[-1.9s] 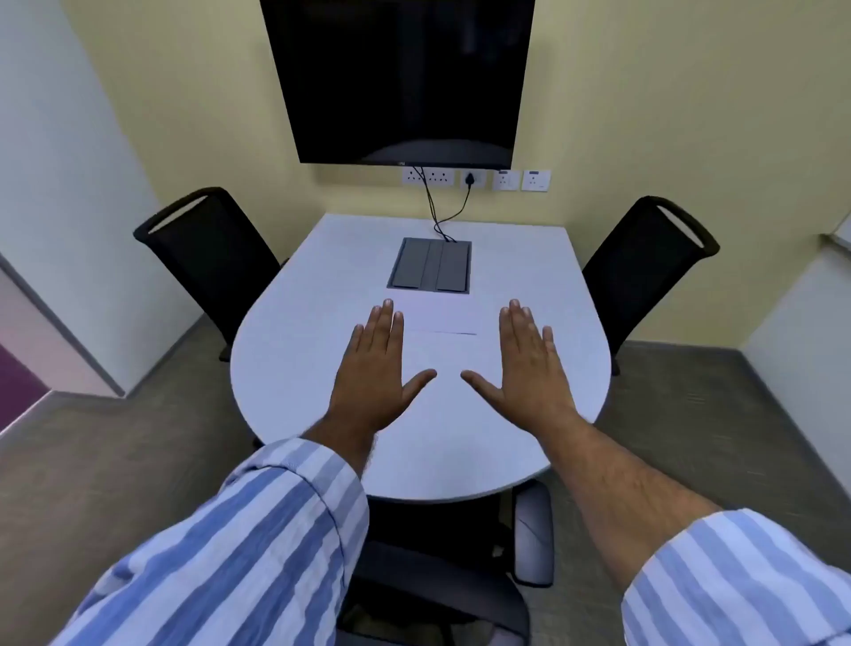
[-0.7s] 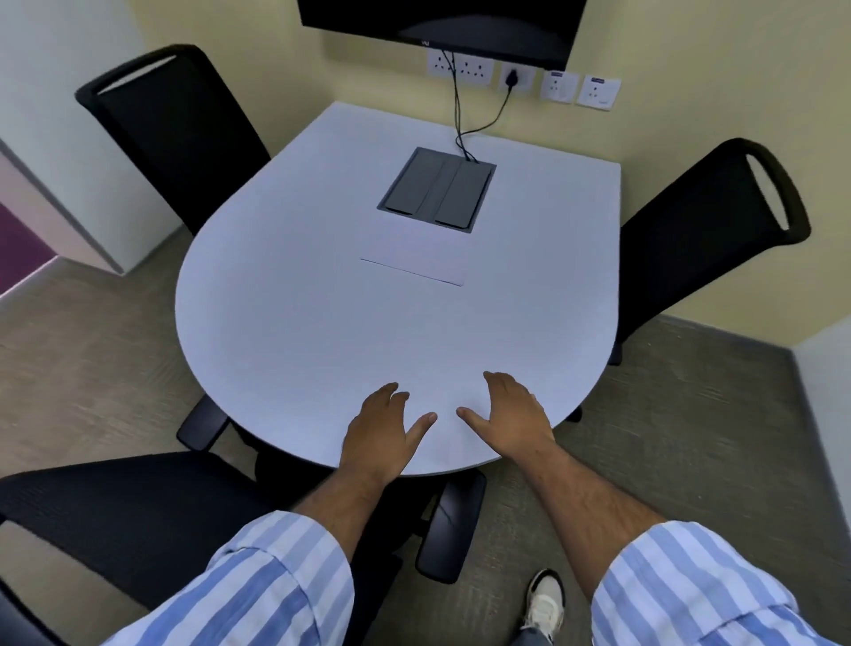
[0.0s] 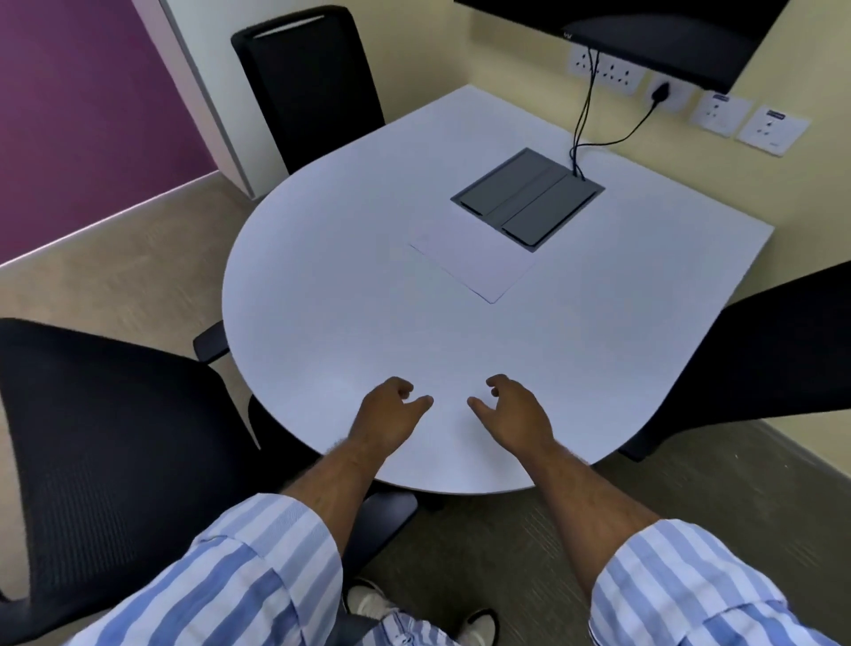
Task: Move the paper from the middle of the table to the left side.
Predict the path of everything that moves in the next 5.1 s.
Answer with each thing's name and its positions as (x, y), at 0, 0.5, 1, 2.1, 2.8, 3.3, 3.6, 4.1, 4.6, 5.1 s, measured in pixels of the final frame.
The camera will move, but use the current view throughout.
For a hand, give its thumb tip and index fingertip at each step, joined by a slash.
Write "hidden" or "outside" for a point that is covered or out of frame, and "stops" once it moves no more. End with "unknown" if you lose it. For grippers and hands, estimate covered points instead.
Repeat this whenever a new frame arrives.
white paper sheet: (472, 256) (472, 256) (472, 256) (472, 254) (469, 249) (475, 253) (470, 270) (425, 303) (368, 315) (350, 347)
left hand: (432, 398)/(414, 389) (469, 343)/(465, 357) (491, 283)/(493, 292) (486, 287)/(482, 289) (487, 285)/(474, 282) (481, 267)/(473, 266) (470, 271)/(452, 261) (392, 290)/(371, 276) (321, 347)/(293, 346) (297, 374)/(260, 377)
right hand: (469, 395)/(490, 379) (520, 334)/(538, 317) (532, 273)/(536, 265) (510, 269)/(528, 249) (507, 256)/(526, 241) (507, 261)/(518, 250) (518, 263)/(514, 275) (460, 285)/(455, 288) (401, 312)/(401, 312) (380, 350)/(386, 353)

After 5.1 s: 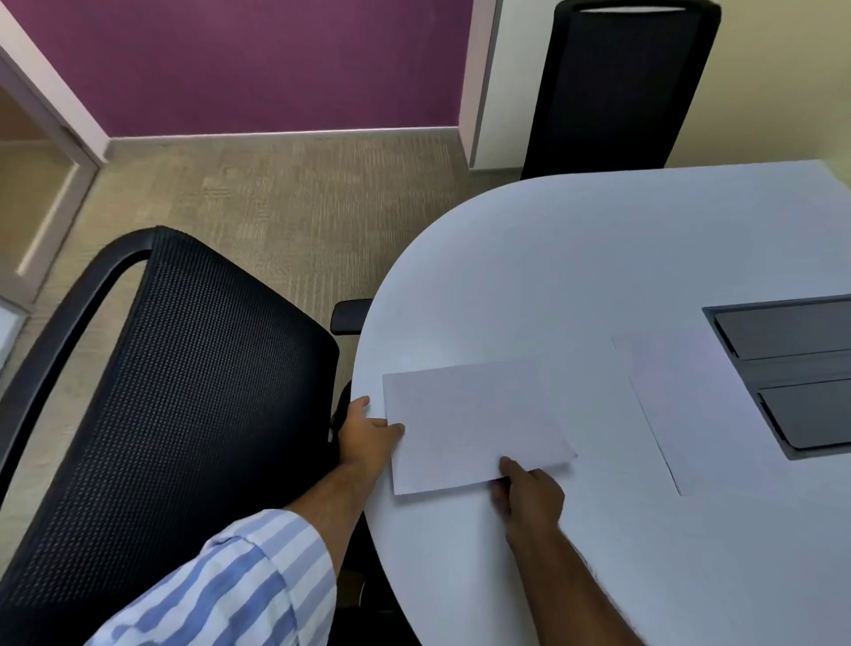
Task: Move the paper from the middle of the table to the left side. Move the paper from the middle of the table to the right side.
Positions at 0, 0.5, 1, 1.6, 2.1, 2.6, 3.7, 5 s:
white paper sheet: (698, 410) (698, 410) (698, 410) (698, 410) (698, 410) (698, 410) (706, 400) outside
left hand: (401, 428)/(365, 398) (414, 462)/(409, 412) (413, 457)/(406, 404) (460, 468)/(460, 429) (593, 500)/(592, 469) (734, 483)/(692, 460) (718, 485)/(683, 452) (828, 553)/(817, 536)
right hand: (504, 463)/(508, 471) (494, 471)/(520, 438) (494, 461)/(520, 426) (567, 500)/(607, 471) (702, 540)/(740, 516) (791, 499)/(806, 482) (772, 451)/(812, 444) outside

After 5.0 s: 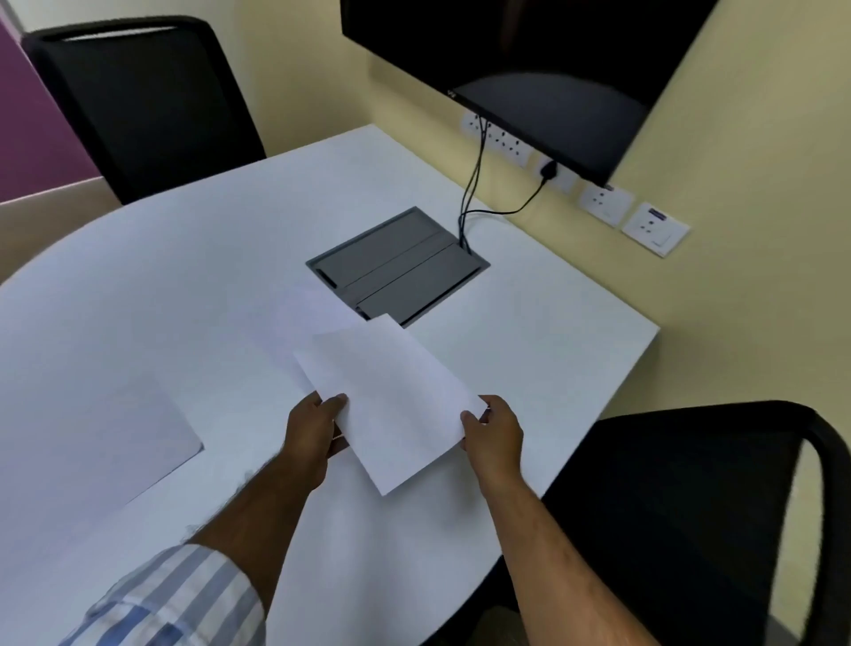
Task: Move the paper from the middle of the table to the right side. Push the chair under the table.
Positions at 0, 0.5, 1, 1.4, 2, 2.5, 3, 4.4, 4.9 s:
white paper sheet: (388, 400) (469, 410) (502, 404) (485, 408) (488, 402) (489, 403) (469, 390) stops
left hand: (343, 400)/(343, 391) (445, 432)/(407, 405) (479, 429)/(463, 406) (468, 445)/(447, 424) (484, 449)/(454, 411) (483, 445)/(452, 404) (442, 455)/(397, 429) outside outside
right hand: (468, 417)/(468, 405) (548, 419)/(552, 410) (570, 414)/(570, 413) (552, 416)/(553, 405) (529, 424)/(538, 401) (530, 427)/(538, 403) (491, 436)/(491, 395) outside outside

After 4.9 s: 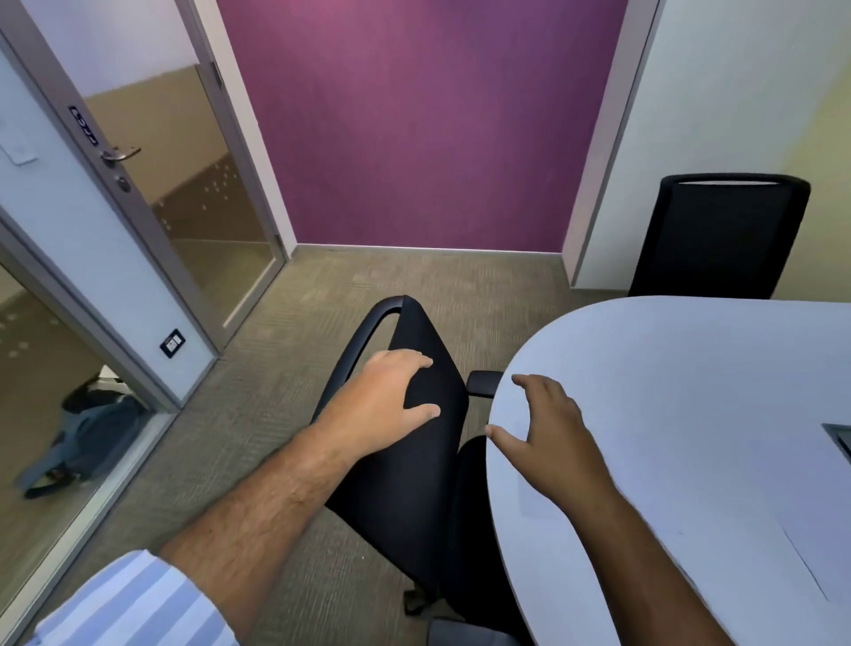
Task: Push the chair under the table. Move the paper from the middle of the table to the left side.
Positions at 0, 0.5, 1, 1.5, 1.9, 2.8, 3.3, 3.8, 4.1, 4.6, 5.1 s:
left hand: (435, 401)/(426, 350) (378, 317)/(383, 284) (380, 284)/(398, 273) (463, 272)/(478, 259) (495, 273)/(508, 270) (613, 253)/(625, 255) (708, 317)/(717, 320) (785, 407)/(802, 412) (806, 432)/(838, 431) (800, 446)/(838, 448) (817, 442)/(836, 448)
right hand: (486, 418)/(510, 371) (403, 342)/(441, 316) (403, 337)/(445, 327) (474, 313)/(523, 317) (494, 301)/(548, 311) (594, 295)/(637, 326) (714, 373)/(735, 412) (738, 424)/(746, 460) (759, 433)/(754, 479) (753, 444)/(756, 485) (754, 441)/(763, 482)

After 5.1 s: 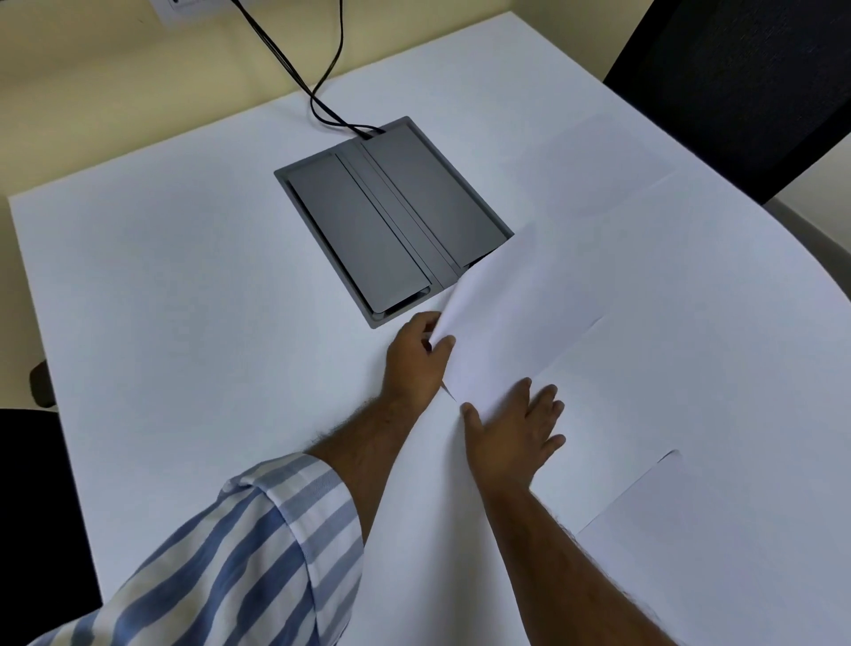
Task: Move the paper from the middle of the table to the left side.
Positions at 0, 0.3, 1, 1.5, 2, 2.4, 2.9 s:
white paper sheet: (516, 324) (499, 335) (330, 401) (229, 414) (233, 427) (235, 424) (231, 405)
left hand: (451, 337)/(440, 318) (439, 338)/(394, 299) (198, 438)/(129, 392) (80, 467)/(76, 458) (130, 496)/(108, 457) (177, 503)/(150, 450) (171, 479)/(137, 426)
right hand: (471, 400)/(531, 382) (510, 384)/(534, 388) (383, 406)/(403, 386) (266, 426)/(291, 406) (289, 446)/(333, 421) (269, 453)/(296, 400) (265, 435)/(286, 380)

